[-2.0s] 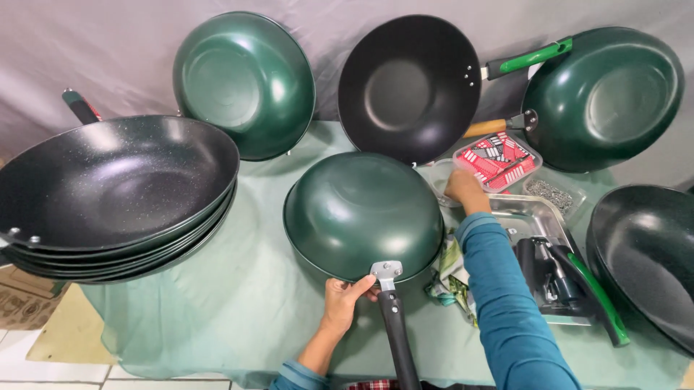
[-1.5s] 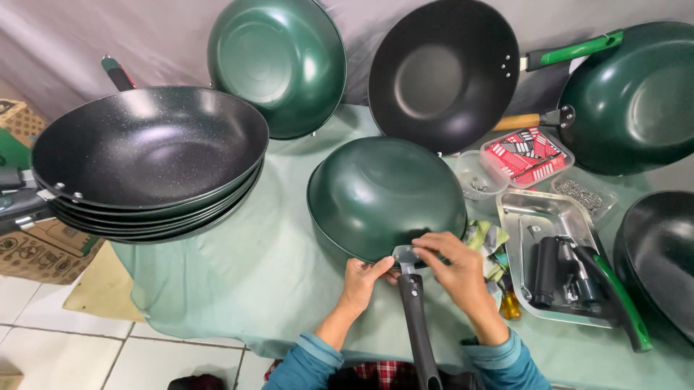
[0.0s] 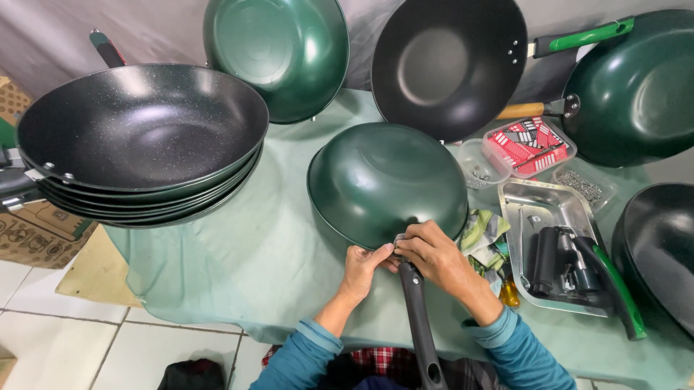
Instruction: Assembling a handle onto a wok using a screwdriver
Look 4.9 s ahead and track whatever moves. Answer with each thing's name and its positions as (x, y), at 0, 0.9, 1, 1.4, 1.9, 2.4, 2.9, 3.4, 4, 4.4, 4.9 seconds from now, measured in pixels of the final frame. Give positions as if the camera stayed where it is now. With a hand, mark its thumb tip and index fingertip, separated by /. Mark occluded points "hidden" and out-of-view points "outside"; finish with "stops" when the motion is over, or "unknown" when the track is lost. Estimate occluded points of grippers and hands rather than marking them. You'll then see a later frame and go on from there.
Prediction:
right hand: (398, 247)/(399, 245) (401, 247)/(403, 245) (400, 247)/(404, 244) (399, 246)/(401, 244) (398, 246)/(399, 241) (410, 247)/(400, 243) (426, 241)/(402, 244) (432, 242)/(410, 252) (432, 244)/(400, 244) (433, 245)/(400, 244) (453, 247)/(424, 238)

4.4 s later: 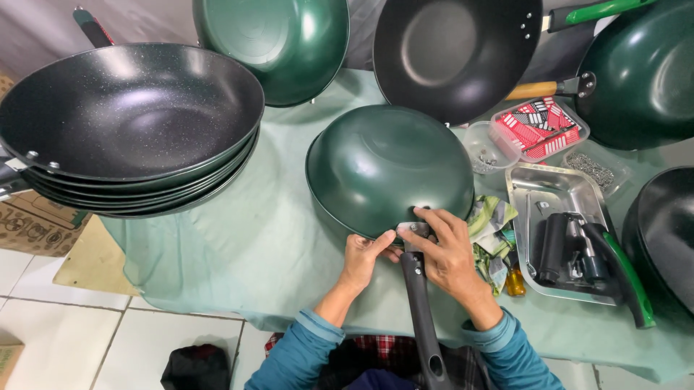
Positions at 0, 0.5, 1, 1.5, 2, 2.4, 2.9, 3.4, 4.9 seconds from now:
green wok with dark green and black handle: (389, 173) (390, 175) (391, 178) (394, 187) (397, 190) (407, 185) (442, 177) (407, 177) (401, 186)
left hand: (394, 233)/(397, 242) (393, 234)/(396, 244) (393, 233)/(395, 241) (376, 254)/(371, 263) (356, 240)/(364, 206) (366, 212)/(381, 179) (350, 205)/(343, 154) (322, 216)/(318, 199) (407, 286)/(407, 271)
right hand: (436, 234)/(401, 234) (456, 236)/(426, 227) (464, 230)/(473, 211) (456, 234)/(464, 215) (465, 233)/(468, 213) (494, 221)/(500, 201) (460, 190)/(475, 176) (469, 182)/(474, 178) (540, 232)/(529, 217)

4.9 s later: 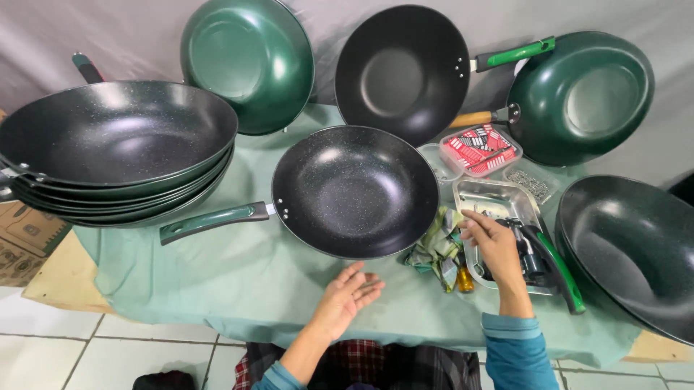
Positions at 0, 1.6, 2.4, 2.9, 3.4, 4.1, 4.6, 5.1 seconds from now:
green wok with dark green and black handle: (355, 192) (355, 192) (355, 196) (364, 196) (371, 183) (377, 181) (378, 166) (385, 161)
screwdriver with amber handle: (463, 271) (533, 321) (366, 184) (381, 199) (371, 210) (360, 182) (371, 175) (362, 173)
left hand: (362, 277)/(363, 266) (416, 287)/(426, 282) (298, 212)/(286, 215) (304, 209)/(293, 209) (306, 181)/(294, 175) (306, 188)/(300, 178) (305, 174)/(297, 155) (312, 167)/(301, 148)
right hand: (471, 224)/(463, 213) (598, 371)/(591, 341) (404, 189)/(398, 178) (417, 206)/(410, 193) (406, 214)/(399, 203) (398, 185)/(391, 176) (404, 185)/(399, 174) (397, 185)/(392, 172)

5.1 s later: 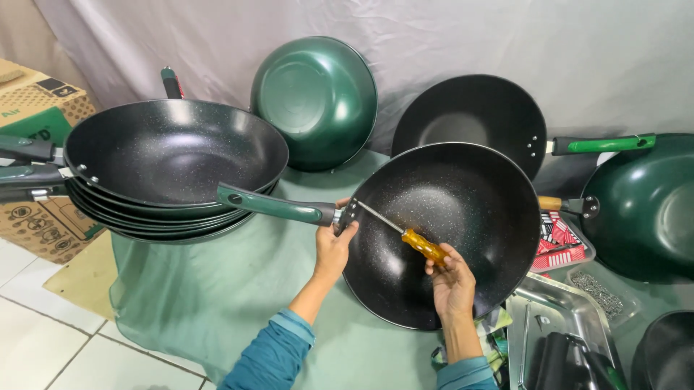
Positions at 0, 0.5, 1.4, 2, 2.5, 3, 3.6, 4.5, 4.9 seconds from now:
right hand: (445, 260)/(442, 245) (445, 263)/(440, 248) (456, 263)/(457, 240) (467, 262)/(472, 248) (468, 259)/(468, 244) (468, 258)/(471, 242) stops

